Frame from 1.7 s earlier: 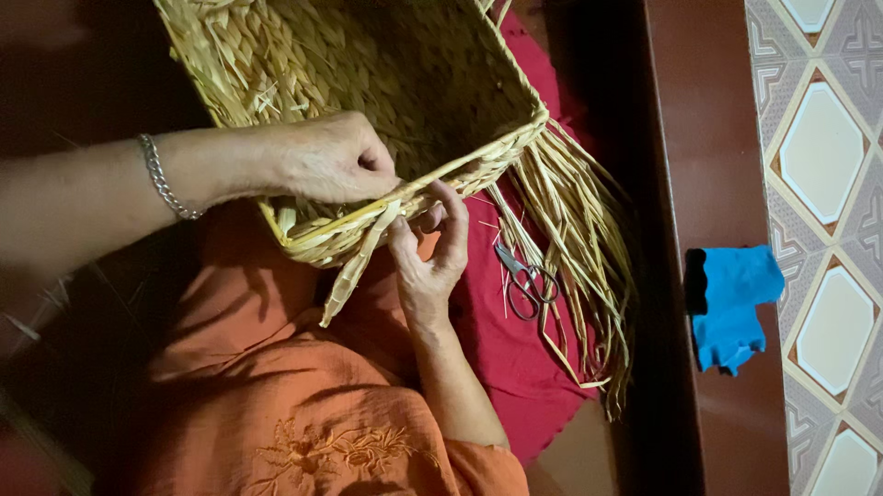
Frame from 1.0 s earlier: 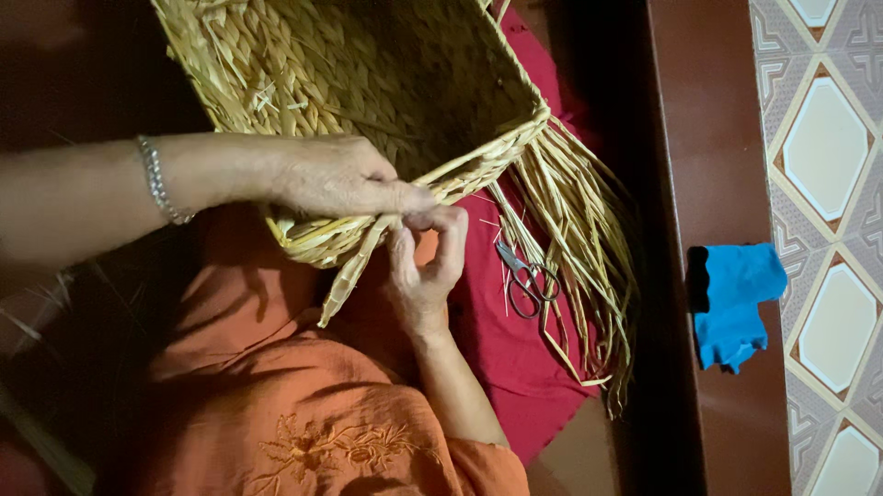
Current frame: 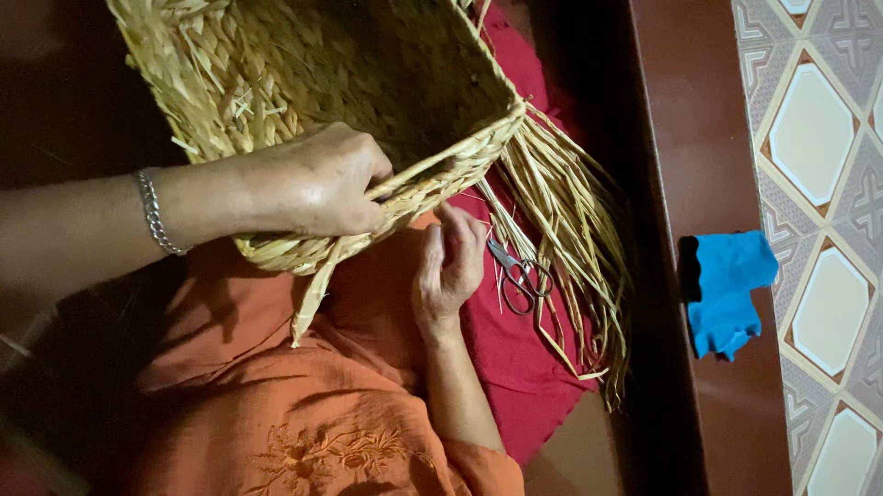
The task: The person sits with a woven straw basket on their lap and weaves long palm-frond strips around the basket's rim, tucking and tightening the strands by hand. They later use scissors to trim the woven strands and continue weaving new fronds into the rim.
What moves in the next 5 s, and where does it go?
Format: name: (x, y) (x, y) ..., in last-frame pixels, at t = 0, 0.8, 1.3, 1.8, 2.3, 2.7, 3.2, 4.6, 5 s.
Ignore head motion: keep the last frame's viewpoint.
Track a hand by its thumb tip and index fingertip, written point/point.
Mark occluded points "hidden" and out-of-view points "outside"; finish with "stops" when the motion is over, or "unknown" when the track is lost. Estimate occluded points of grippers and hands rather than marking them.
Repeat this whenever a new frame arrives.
woven straw basket: (328, 94) (323, 78) (337, 54) (337, 45) (351, 53) (352, 61) (347, 54) (348, 57) (351, 60)
flat palm-frond strip: (317, 289) (326, 279) (357, 260) (385, 277) (325, 95) (348, 113) (385, 134) (385, 157) (393, 226)
left hand: (375, 214)/(369, 208) (376, 196)/(392, 185) (345, 214)/(355, 161) (389, 222)/(396, 195) (312, 92)/outside (300, 82)/(300, 58) (378, 155)/(394, 142) (373, 189)/(392, 174) (367, 175)/(393, 153)
right hand: (436, 223)/(440, 206) (440, 184)/(447, 183) (373, 268)/(363, 269) (381, 299)/(391, 300) (397, 199)/(419, 179) (389, 211)/(411, 192) (358, 225)/(391, 188) (388, 201)/(407, 197) (398, 269)/(405, 273)

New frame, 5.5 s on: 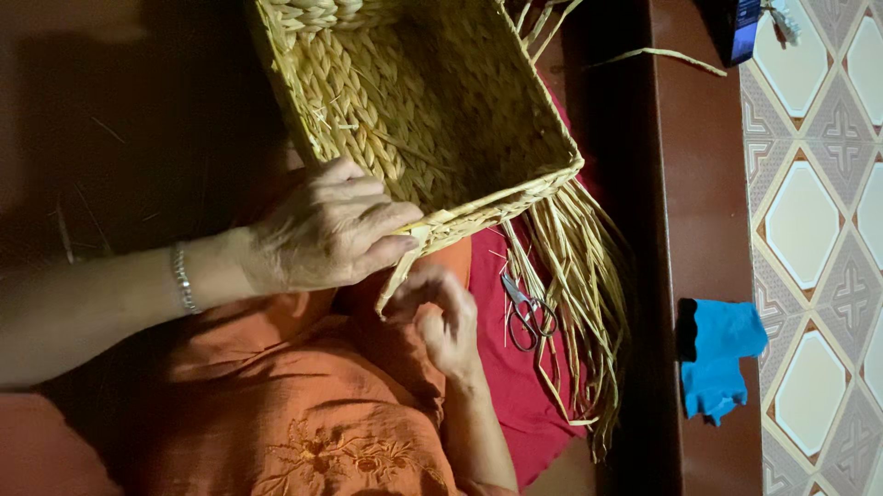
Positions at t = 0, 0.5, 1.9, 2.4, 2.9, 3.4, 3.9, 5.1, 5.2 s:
flat palm-frond strip: (397, 276) (397, 273) (405, 175) (413, 179) (409, 191) (415, 201) (414, 206) (397, 233) (397, 234)
left hand: (414, 247)/(412, 222) (409, 242)/(401, 237) (374, 149)/(379, 133) (390, 168)/(419, 157) (389, 209)/(404, 191) (391, 226)/(403, 200) (394, 227)/(412, 202) (372, 239)/(367, 226) (371, 242)/(372, 229)
right hand: (415, 313)/(406, 298) (376, 286)/(377, 302) (399, 255)/(404, 233) (406, 252)/(402, 229) (405, 253)/(403, 229) (402, 256)/(402, 233) (399, 243)/(413, 237) (378, 268)/(390, 269) (380, 262)/(397, 262)

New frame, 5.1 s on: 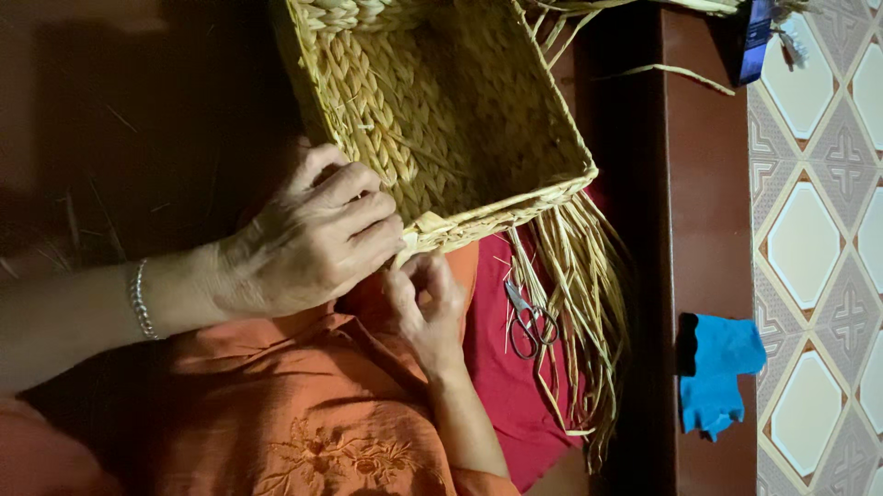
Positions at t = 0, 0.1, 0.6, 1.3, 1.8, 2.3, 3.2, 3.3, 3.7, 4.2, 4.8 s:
flat palm-frond strip: (414, 241) (414, 241) (398, 273) (409, 229) (407, 190) (411, 209) (413, 221) (414, 221) (410, 222) (413, 225) (414, 230)
left hand: (391, 246)/(387, 234) (390, 250)/(391, 237) (395, 255)/(389, 243) (385, 217)/(382, 217) (409, 210)/(410, 189) (385, 194)/(383, 176) (407, 224)/(406, 217) (407, 224)/(406, 219) (399, 229)/(395, 230) (389, 222)/(378, 214) (389, 235)/(385, 230)
right hand: (392, 274)/(403, 274) (394, 267)/(410, 268) (379, 291)/(377, 303) (430, 257)/(443, 229) (425, 243)/(452, 219) (380, 263)/(406, 238) (383, 257)/(407, 243) (384, 256)/(407, 243) (382, 254)/(408, 243) (380, 258)/(410, 245) (379, 261)/(410, 243)

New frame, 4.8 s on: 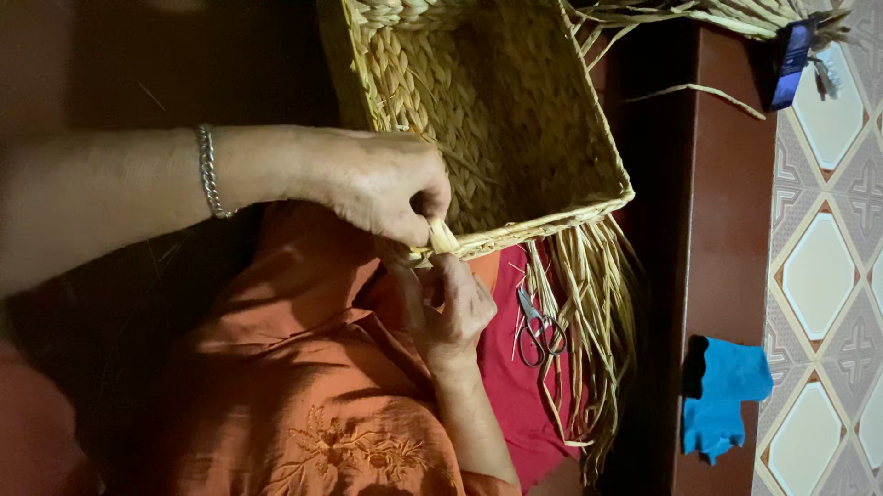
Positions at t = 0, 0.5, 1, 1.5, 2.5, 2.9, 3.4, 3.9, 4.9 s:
woven straw basket: (475, 114) (472, 115) (475, 114) (471, 117) (472, 118) (470, 114) (473, 112) (499, 98) (489, 102)
flat palm-frond strip: (441, 236) (438, 241) (407, 279) (428, 283) (425, 288) (438, 252) (440, 247) (493, 250) (524, 264)
left hand: (417, 239)/(412, 233) (409, 237)/(420, 226) (415, 284)/(441, 245) (437, 274)/(454, 240) (422, 273)/(442, 264) (444, 241)/(438, 237) (425, 240)/(427, 235) (489, 246)/(488, 235) (520, 257)/(520, 249)
right hand: (403, 263)/(438, 249) (428, 269)/(434, 270) (387, 296)/(399, 299) (441, 309)/(424, 313) (423, 299)/(429, 308) (446, 263)/(470, 262) (411, 267)/(459, 262) (476, 265)/(529, 264) (506, 260)/(546, 268)

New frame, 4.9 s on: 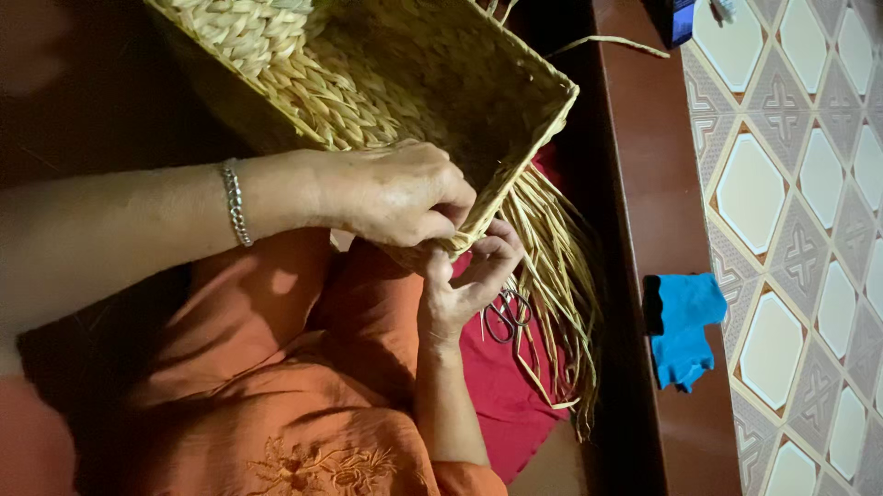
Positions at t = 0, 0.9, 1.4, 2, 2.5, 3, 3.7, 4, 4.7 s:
woven straw basket: (379, 90) (375, 92) (374, 96) (376, 96) (375, 97) (380, 94) (386, 105) (364, 81) (322, 106)
flat palm-frond strip: (453, 242) (442, 248) (433, 247) (432, 244) (426, 230) hidden hidden hidden hidden
left hand: (446, 236)/(446, 228) (428, 241)/(457, 233) (416, 239)/(451, 233) (422, 250)/(452, 238) (399, 240)/(455, 200) unknown
right hand: (439, 242)/(479, 241) (426, 250)/(467, 261) (428, 255)/(464, 260) (424, 260)/(465, 258) (418, 265)/(465, 256) (449, 261)/(491, 236) (450, 267)/(456, 251) (491, 186)/(482, 173) (469, 151)/(455, 144)

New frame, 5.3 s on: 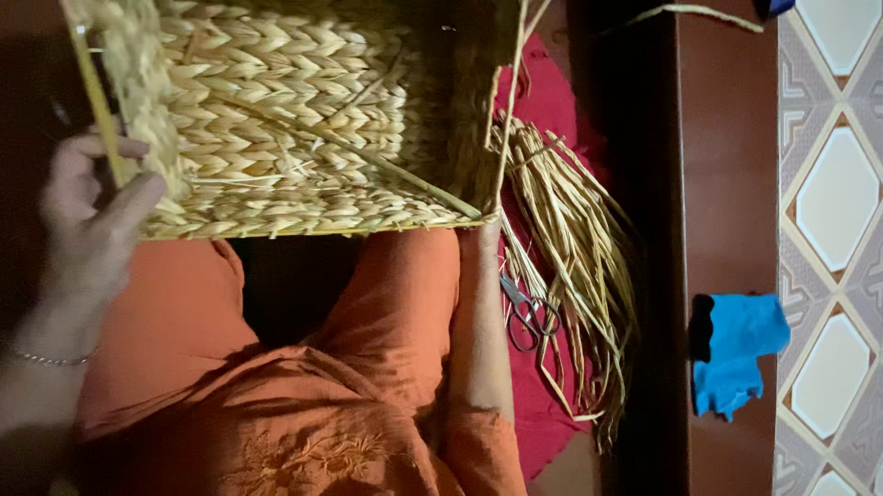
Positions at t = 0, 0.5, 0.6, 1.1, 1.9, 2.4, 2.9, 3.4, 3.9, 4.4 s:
woven straw basket: (297, 96) (306, 144) (304, 140) (295, 109) (292, 105) (300, 104) (313, 74) (324, 74) (322, 97) (317, 102)
metal scissors: (526, 311) (524, 309) (525, 307) (526, 310) (536, 243) (517, 222) (494, 221) (496, 238) (500, 248) (481, 223)
left hand: (153, 176)/(131, 153) (179, 174)/(168, 158) (192, 163)/(187, 153) (477, 193)/(478, 190) (467, 187)/(460, 190) (480, 200)/(463, 200) (474, 198)/(458, 194) (329, 75)/(336, 83) (402, 184)/(404, 190) (427, 189)/(431, 187)
right hand: (490, 167)/(474, 162) (524, 322)/(526, 311) (526, 327)/(537, 313) (515, 330)/(534, 317) (520, 276)/(549, 225) (504, 260)/(532, 203) (502, 250)/(526, 194) (507, 263)/(528, 219) (501, 287)/(526, 230) (485, 265)/(505, 207)

